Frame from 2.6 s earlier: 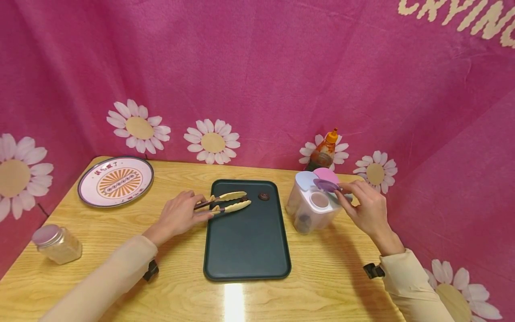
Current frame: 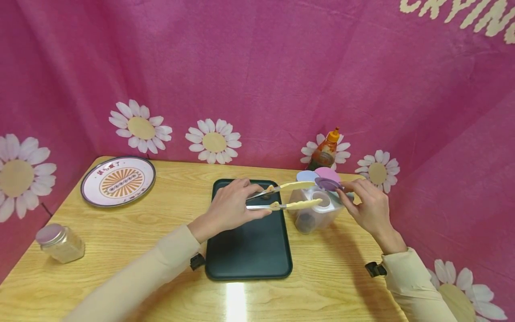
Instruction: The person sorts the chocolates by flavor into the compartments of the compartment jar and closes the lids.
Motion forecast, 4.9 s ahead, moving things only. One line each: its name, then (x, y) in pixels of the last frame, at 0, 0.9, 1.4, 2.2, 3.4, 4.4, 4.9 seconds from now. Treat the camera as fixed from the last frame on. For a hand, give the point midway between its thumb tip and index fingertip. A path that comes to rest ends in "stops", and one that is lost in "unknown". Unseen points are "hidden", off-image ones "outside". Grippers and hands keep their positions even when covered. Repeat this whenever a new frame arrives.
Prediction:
metal tongs with yellow tips: (273, 198) (238, 198) (239, 198) (236, 196) (273, 196) (263, 197) (223, 192)
round dark chocolate: (266, 196) (266, 196) (266, 196) (263, 192) (313, 193) hidden hidden
left hand: (269, 201) (238, 200) (239, 201) (236, 200) (268, 199) (259, 201) (223, 197)

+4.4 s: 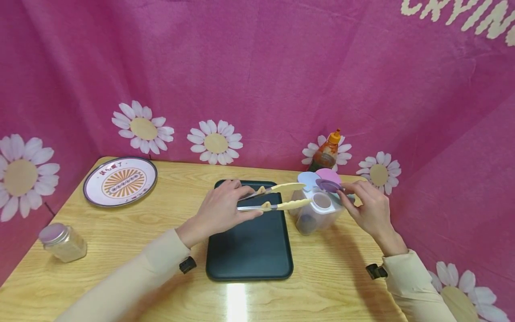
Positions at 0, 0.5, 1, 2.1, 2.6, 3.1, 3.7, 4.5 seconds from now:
metal tongs with yellow tips: (264, 198) (224, 193) (191, 195) (162, 211) stops
left hand: (260, 201) (224, 197) (189, 200) (158, 219) (162, 210) (213, 194) (276, 192) (322, 187)

